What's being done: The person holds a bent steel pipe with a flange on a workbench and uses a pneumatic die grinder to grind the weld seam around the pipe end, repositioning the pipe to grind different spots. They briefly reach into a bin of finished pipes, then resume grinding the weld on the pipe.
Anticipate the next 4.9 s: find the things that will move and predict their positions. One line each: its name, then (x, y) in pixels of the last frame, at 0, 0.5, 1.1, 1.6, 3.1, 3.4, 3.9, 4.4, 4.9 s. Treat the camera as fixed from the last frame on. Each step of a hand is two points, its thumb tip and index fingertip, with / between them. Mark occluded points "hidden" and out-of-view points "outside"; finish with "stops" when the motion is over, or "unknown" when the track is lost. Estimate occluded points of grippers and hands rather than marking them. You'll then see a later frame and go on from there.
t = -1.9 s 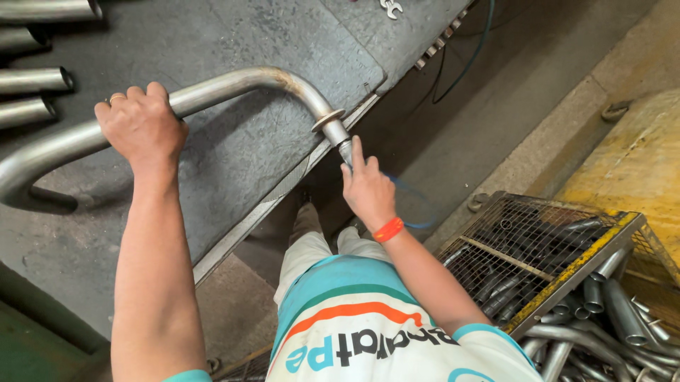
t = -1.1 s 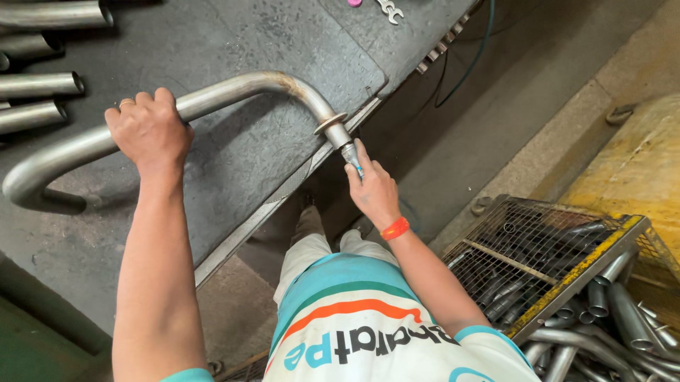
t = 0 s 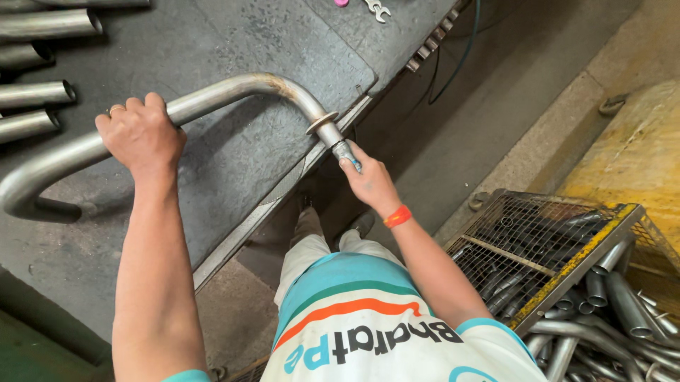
bent steel pipe with flange: (186, 108) (185, 108) (185, 106) (186, 107) (183, 107) (181, 106) (178, 108) (22, 40) (161, 121)
pneumatic die grinder: (347, 157) (346, 156) (347, 156) (348, 156) (345, 153) (341, 154) (373, 180) (414, 160) (393, 135)
left hand: (148, 128)/(154, 125) (149, 127)/(154, 125) (151, 125)/(156, 122) (150, 126)/(156, 123) (150, 120)/(155, 120) (150, 121)/(152, 120) (153, 121)/(151, 119) outside (182, 95)/(179, 91)
right hand: (344, 160)/(348, 138) (342, 162)/(350, 139) (344, 158)/(344, 141) (344, 158)/(348, 138) (342, 157)/(348, 137) (338, 157)/(344, 137) (374, 194)/(369, 177) (402, 170)/(407, 154) (375, 147)/(394, 129)

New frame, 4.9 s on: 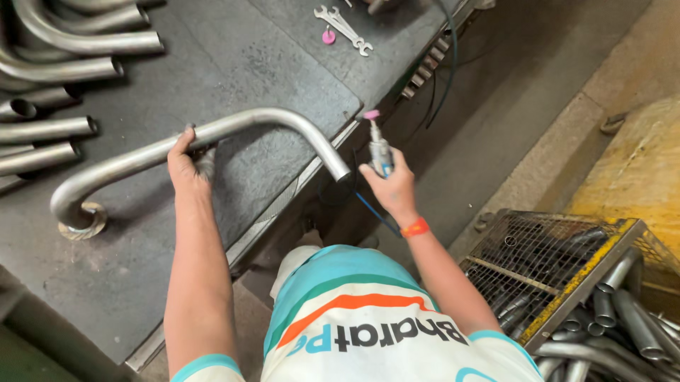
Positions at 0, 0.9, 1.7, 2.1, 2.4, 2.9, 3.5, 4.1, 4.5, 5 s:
bent steel pipe with flange: (170, 149) (197, 134) stops
pneumatic die grinder: (380, 155) (379, 182) (363, 204) stops
left hand: (189, 125)/(187, 123) (182, 143)/(179, 139) stops
right hand: (363, 167)/(382, 150) (368, 189)/(381, 166) (361, 214)/(366, 185) (358, 214)/(364, 188) (359, 212)/(364, 186) (358, 210)/(363, 186) (358, 211)/(363, 188) (357, 214)/(361, 190) (360, 211)/(364, 187) (359, 209)/(363, 185)

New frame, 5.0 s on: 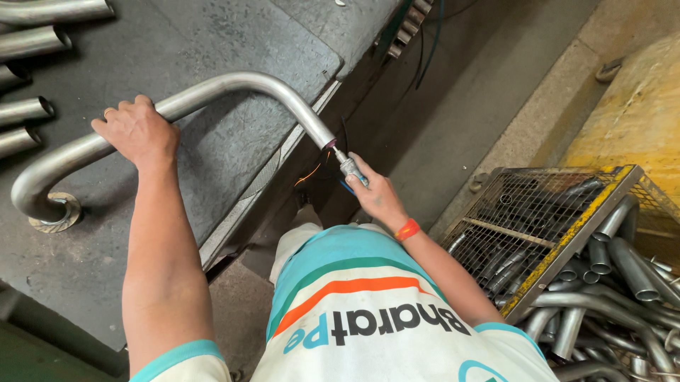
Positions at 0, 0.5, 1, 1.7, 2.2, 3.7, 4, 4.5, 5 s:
pneumatic die grinder: (351, 170) (349, 172) (351, 173) (350, 171) (341, 180) (340, 180) (352, 169) (340, 178) (343, 177)
right hand: (348, 177)/(351, 152) (348, 179)/(348, 155) (350, 183)/(352, 157) (349, 182)/(351, 151) (342, 189)/(343, 162) (341, 190)/(342, 163) (351, 179)/(355, 151) (341, 189)/(341, 160) (345, 184)/(346, 160)

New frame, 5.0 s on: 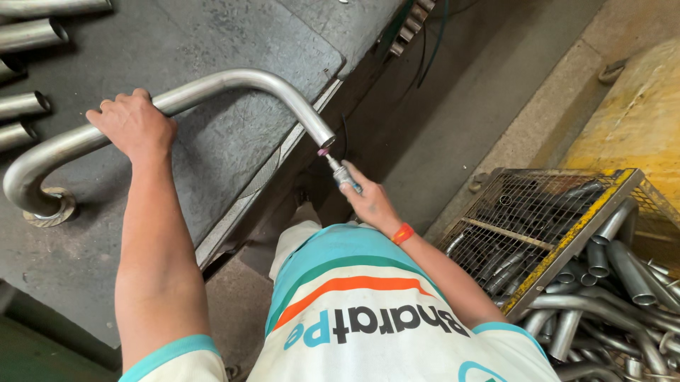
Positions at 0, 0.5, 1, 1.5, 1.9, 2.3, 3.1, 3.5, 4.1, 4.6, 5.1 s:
bent steel pipe with flange: (165, 104) (165, 104) (164, 105) (161, 111) (146, 120) (159, 112) (289, 150) (396, 170) (534, 274) (609, 353) outside
pneumatic die grinder: (343, 176) (358, 165) (345, 178) (372, 134) (268, 39) (252, 28) stops
left hand: (153, 118)/(145, 112) (153, 117)/(143, 110) (153, 120)/(145, 114) (158, 125)/(149, 119) (163, 126)/(151, 123) (168, 137)/(149, 131) unknown
right hand: (345, 184)/(346, 159) (354, 174)/(358, 148) (346, 188)/(347, 160) (362, 143)/(377, 123) (269, 53)/(285, 8) (294, 135)/(309, 99) (356, 187)/(368, 179) (422, 261)/(431, 251) (406, 304)/(424, 300) (438, 311)/(445, 317) (596, 334)/(607, 360)

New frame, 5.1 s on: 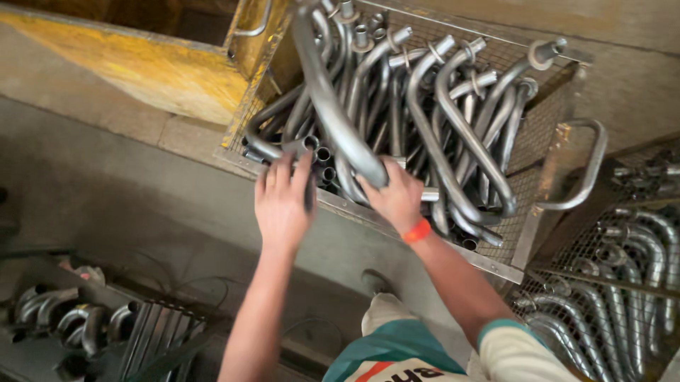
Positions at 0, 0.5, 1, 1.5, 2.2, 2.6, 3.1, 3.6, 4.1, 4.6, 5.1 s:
bent steel pipe with flange: (329, 111) (266, 199) stops
left hand: (308, 182)/(304, 152) outside/(283, 367) outside outside outside outside outside outside outside outside outside
right hand: (356, 179)/(377, 161) (317, 178)/(318, 151) (288, 237)/(276, 208) outside/(202, 378) outside outside outside outside outside outside outside

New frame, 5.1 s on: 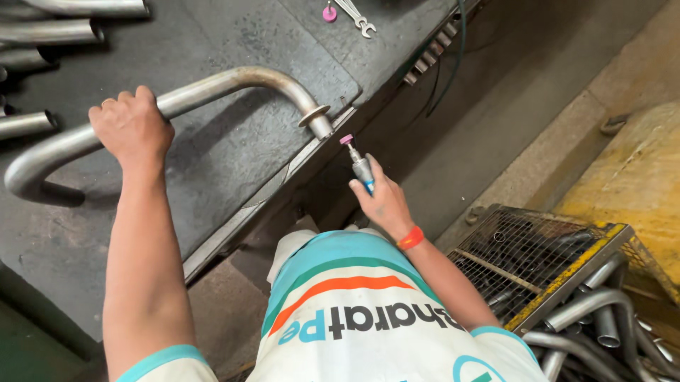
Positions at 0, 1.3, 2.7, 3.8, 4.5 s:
pneumatic die grinder: (363, 172) (344, 164) stops
bent steel pipe with flange: (168, 106) (179, 96) stops
left hand: (140, 120)/(145, 118) (150, 110)/(153, 108) stops
right hand: (354, 182)/(369, 153) (342, 171)/(349, 142) stops

